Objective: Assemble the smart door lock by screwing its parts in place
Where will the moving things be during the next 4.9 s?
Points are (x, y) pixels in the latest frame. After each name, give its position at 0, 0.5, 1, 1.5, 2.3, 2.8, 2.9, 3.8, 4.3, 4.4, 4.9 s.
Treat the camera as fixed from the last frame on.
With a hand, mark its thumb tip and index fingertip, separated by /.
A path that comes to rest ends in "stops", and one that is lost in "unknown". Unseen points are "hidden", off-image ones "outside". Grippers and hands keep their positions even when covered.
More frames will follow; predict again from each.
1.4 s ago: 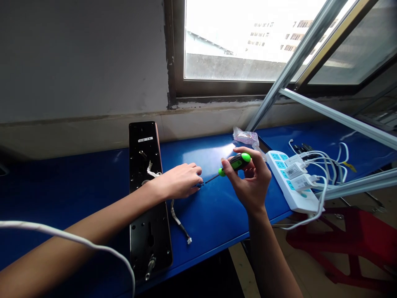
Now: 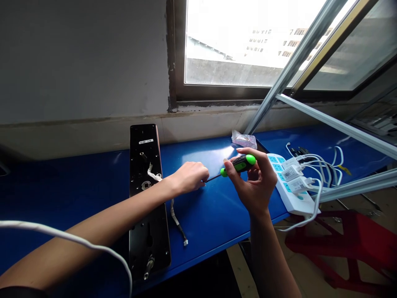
green and black screwdriver: (234, 167) (242, 168) (236, 174) (192, 153) (142, 113) (131, 116) (131, 117) (129, 112) (129, 117) (133, 118) (130, 115)
small black screw: hidden (206, 182) (183, 194) (161, 188) (143, 149) (140, 148) (140, 148) (111, 141) stops
left hand: (201, 184)/(203, 185) (204, 186)/(204, 187) (185, 200)/(183, 200) (166, 195)/(170, 182) (155, 164)/(160, 152) (155, 165)/(161, 154) (155, 165)/(160, 154) (157, 165)/(152, 140) (158, 165)/(154, 143) stops
right hand: (225, 164)/(238, 153) (231, 164)/(247, 151) (225, 165)/(246, 147) (179, 157)/(200, 107) (140, 129)/(131, 77) (136, 133)/(110, 81) (136, 133)/(110, 81) (150, 111)/(119, 77) (142, 117)/(121, 83) (136, 120)/(125, 92) (143, 108)/(122, 81)

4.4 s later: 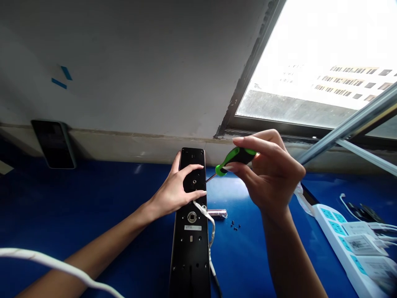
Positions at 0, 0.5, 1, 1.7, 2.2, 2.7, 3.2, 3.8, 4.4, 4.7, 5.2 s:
green and black screwdriver: (231, 162) (228, 158) (229, 156) (230, 158) (229, 157) (230, 159) (233, 160) (278, 184) (269, 203) (289, 203) (311, 222)
left hand: (205, 193)/(203, 168) (206, 194)/(204, 171) (206, 194)/(204, 170) (206, 193)/(204, 170) (206, 193)/(203, 171) (207, 193)/(204, 171) (206, 193)/(203, 172) (229, 212)/(236, 202) (231, 231)/(233, 230) (235, 224)/(231, 222) (217, 220)/(218, 222)
right hand: (228, 161)/(237, 139) (242, 154)/(237, 129) (242, 154)/(239, 123) (243, 155)/(236, 131) (244, 156)/(235, 126) (235, 158)/(238, 133) (223, 160)/(235, 140) (261, 190)/(279, 161) (258, 205)/(265, 183) (270, 206)/(292, 182) (274, 217)/(363, 194)

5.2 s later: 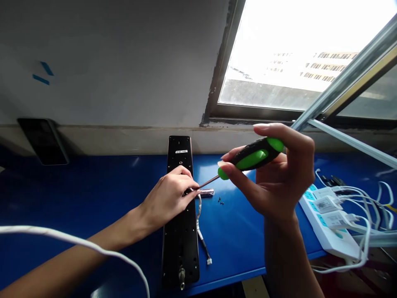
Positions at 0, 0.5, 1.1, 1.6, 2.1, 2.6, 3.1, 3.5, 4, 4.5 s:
green and black screwdriver: (242, 162) (194, 151) (165, 158) (156, 166) (150, 165) (153, 162) (159, 164) (160, 161) (158, 160) (160, 163)
small black screw: (197, 189) (179, 183) (161, 179) (133, 185) (130, 186) (133, 185) (138, 183) stops
left hand: (200, 192)/(200, 194) (181, 191)/(181, 185) (172, 192)/(171, 184) (173, 193)/(172, 163) (173, 193)/(172, 164) (174, 190)/(174, 167) stops
right hand: (226, 168)/(261, 133) (181, 162)/(198, 121) (159, 170)/(153, 133) (166, 172)/(155, 146) (165, 163)/(148, 138) (173, 161)/(149, 136) (162, 168)/(154, 144) (168, 162)/(159, 139) (176, 156)/(150, 133) (168, 165)/(159, 142)

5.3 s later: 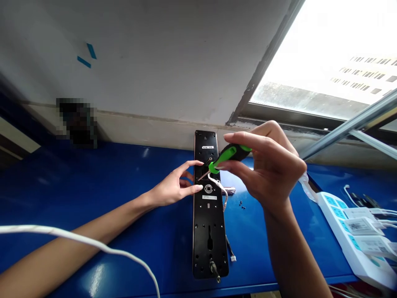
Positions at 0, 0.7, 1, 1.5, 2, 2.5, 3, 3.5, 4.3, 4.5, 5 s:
green and black screwdriver: (223, 158) (212, 160) (268, 162) (299, 193) (305, 193) (286, 191) (351, 209) hidden (289, 251) (289, 251) (331, 284)
small black screw: hidden hidden hidden hidden hidden hidden (241, 211) (231, 241) (234, 253) (231, 249) (248, 277)
left hand: (203, 187)/(202, 164) (204, 186)/(203, 164) (208, 185)/(209, 160) (239, 212)/(236, 207) (238, 213)/(237, 207) (237, 209)/(236, 205) (240, 214)/(241, 213) (233, 249)/(228, 246) (229, 243)/(225, 239) (227, 240)/(223, 235) (238, 260)/(234, 257)
right hand: (221, 160)/(230, 133) (208, 171)/(206, 142) (255, 170)/(293, 137) (287, 195)/(309, 175) (293, 194)/(316, 177) (275, 191)/(293, 173) (321, 203)/outside unknown

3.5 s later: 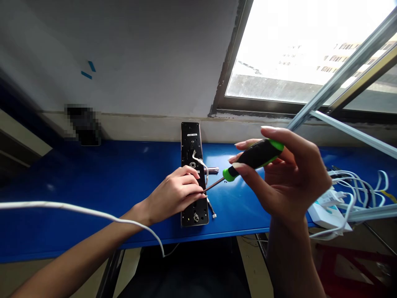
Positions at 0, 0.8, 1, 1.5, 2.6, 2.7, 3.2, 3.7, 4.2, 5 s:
green and black screwdriver: (247, 162) (221, 173) (221, 174) (234, 179) (222, 207) (223, 210) (228, 204) (228, 202) (227, 206) (226, 200)
small black screw: (204, 192) (202, 194) (201, 193) (208, 203) (206, 212) (205, 213) (208, 216) (210, 212) (210, 213) (213, 213)
left hand: (204, 196)/(203, 196) (206, 198)/(204, 197) (204, 196)/(202, 195) (210, 205)/(209, 206) (198, 216)/(211, 199) (199, 215)/(211, 199) stops
right hand: (233, 169)/(267, 133) (211, 185)/(228, 151) (210, 184)/(226, 152) (220, 189)/(241, 155) (225, 210)/(226, 197) (218, 211)/(225, 199) (241, 206)/(236, 186) (234, 203)/(236, 189) (224, 204)/(228, 192) (231, 202)/(227, 181)

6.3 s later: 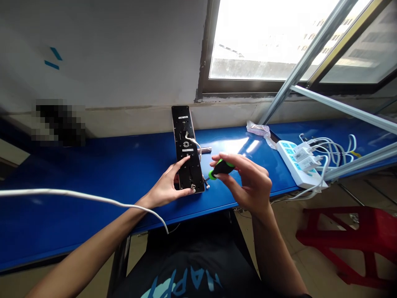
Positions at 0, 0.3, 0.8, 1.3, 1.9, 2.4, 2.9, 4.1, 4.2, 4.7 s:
green and black screwdriver: (219, 170) (218, 169) (219, 168) (217, 169) (248, 150) (245, 150) (252, 150) (254, 150) (252, 150) (229, 155)
small black screw: hidden hidden hidden hidden hidden hidden (219, 163) (214, 165) (210, 166) (193, 176)
left hand: (194, 190)/(190, 156) (194, 191)/(191, 160) (193, 190)/(193, 164) (196, 190)/(204, 178) (217, 161)/(217, 160) (217, 167)/(217, 165) (220, 166)/(219, 164) (216, 167)/(211, 169) (213, 169)/(208, 170) (195, 182)/(192, 180)
right hand: (217, 175)/(220, 155) (225, 171)/(220, 152) (227, 171)/(221, 150) (223, 173)/(219, 157) (242, 156)/(256, 137) (240, 153)/(251, 138) (244, 156)/(263, 138) (242, 156)/(273, 136) (239, 158)/(271, 135) (220, 161)/(247, 137)

